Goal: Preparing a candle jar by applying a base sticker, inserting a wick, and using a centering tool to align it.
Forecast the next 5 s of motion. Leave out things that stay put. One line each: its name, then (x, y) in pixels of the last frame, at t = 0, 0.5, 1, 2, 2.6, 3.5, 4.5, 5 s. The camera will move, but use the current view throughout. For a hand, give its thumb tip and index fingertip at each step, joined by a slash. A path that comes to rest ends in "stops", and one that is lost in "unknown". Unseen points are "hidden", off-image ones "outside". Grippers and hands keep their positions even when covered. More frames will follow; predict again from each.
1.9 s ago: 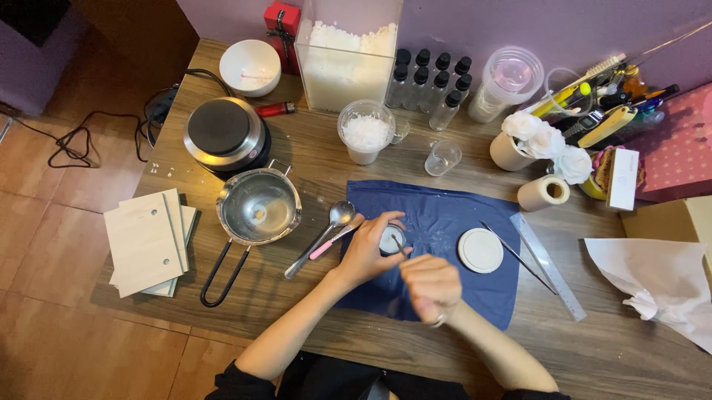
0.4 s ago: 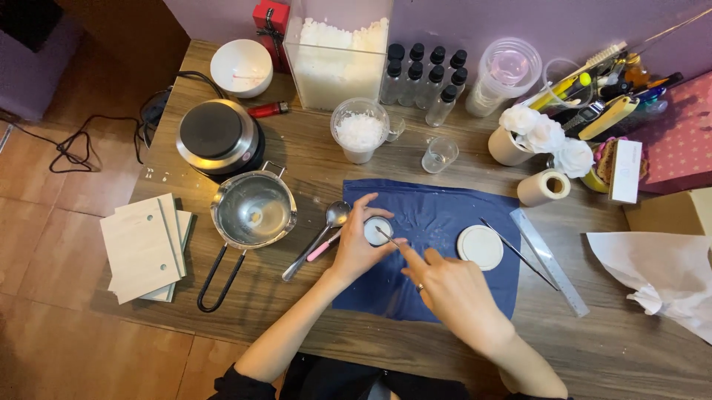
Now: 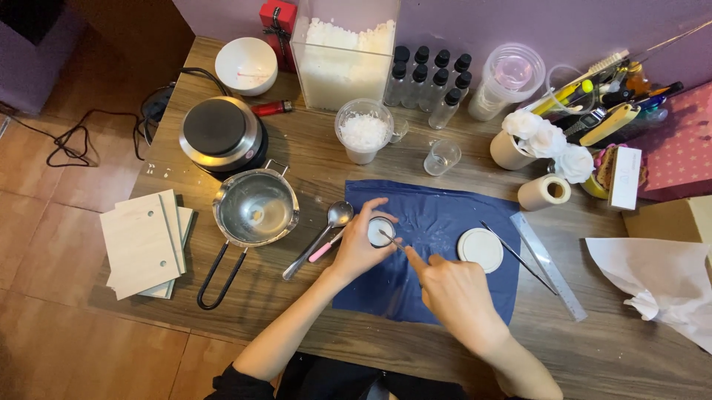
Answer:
small clear candle cup: (380, 233) (380, 230) (384, 227) (401, 241) (396, 239) stops
left hand: (403, 242)/(387, 202) (396, 240)/(393, 225) stops

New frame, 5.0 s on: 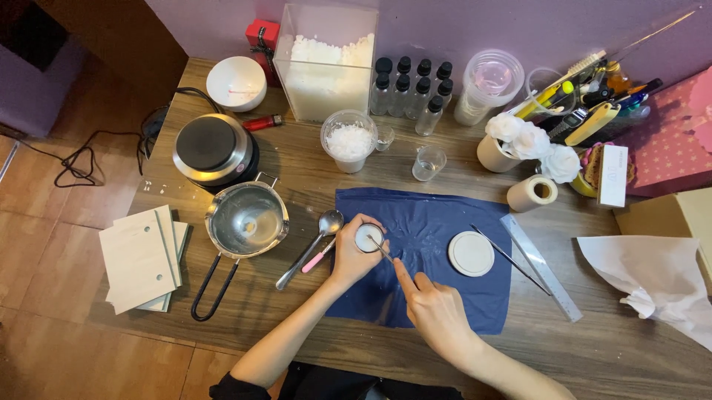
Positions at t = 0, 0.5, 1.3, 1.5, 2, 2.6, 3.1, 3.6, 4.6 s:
small white wax candle: (368, 238) (368, 238) (367, 237) (366, 237) (365, 232) (363, 229) (374, 232) (370, 228) (344, 248)
thin metal spatula tool: (392, 260) (391, 259) (391, 260) (391, 259) (390, 254) (388, 253) (404, 232) (415, 223) (395, 256)
left hand: (387, 243)/(380, 230) (386, 241)/(380, 229) (387, 241)/(379, 229) (387, 240)/(379, 228) (370, 238)/(368, 227) (361, 227)/(361, 233) (373, 230)/(367, 240) (358, 222)/(357, 231) (356, 224)/(356, 233)
right hand: (424, 292)/(397, 261) (422, 294)/(395, 260) (424, 292)/(396, 261) (424, 290)/(396, 260) (422, 288)/(395, 255) (424, 283)/(393, 252) (439, 271)/(411, 236) (429, 237)/(422, 227) (415, 264)/(403, 253)

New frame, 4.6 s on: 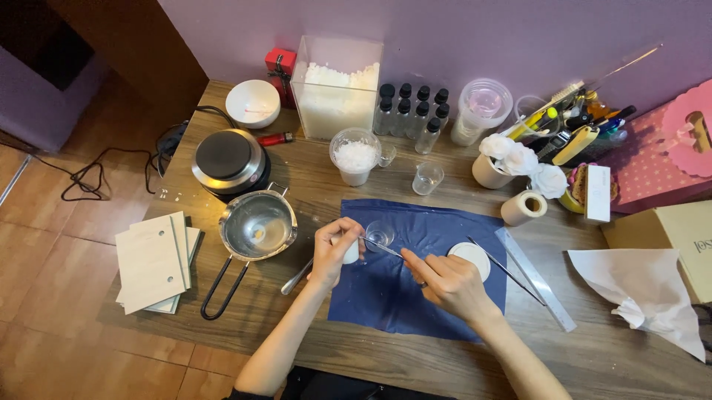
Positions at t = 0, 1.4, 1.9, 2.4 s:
small white wax candle: (349, 250) (356, 261) (363, 263) (373, 257)
small clear candle cup: (379, 236) (379, 236) (403, 228) (457, 167)
thin metal spatula tool: (397, 254) (417, 280) stops
left hand: (361, 227)/(361, 237) (381, 255)/(353, 224) (383, 262)/(367, 231) (391, 261)/(382, 227)
right hand: (416, 262)/(404, 253) (401, 268)/(412, 234) (393, 232)/(413, 207) (440, 178)/(466, 151)

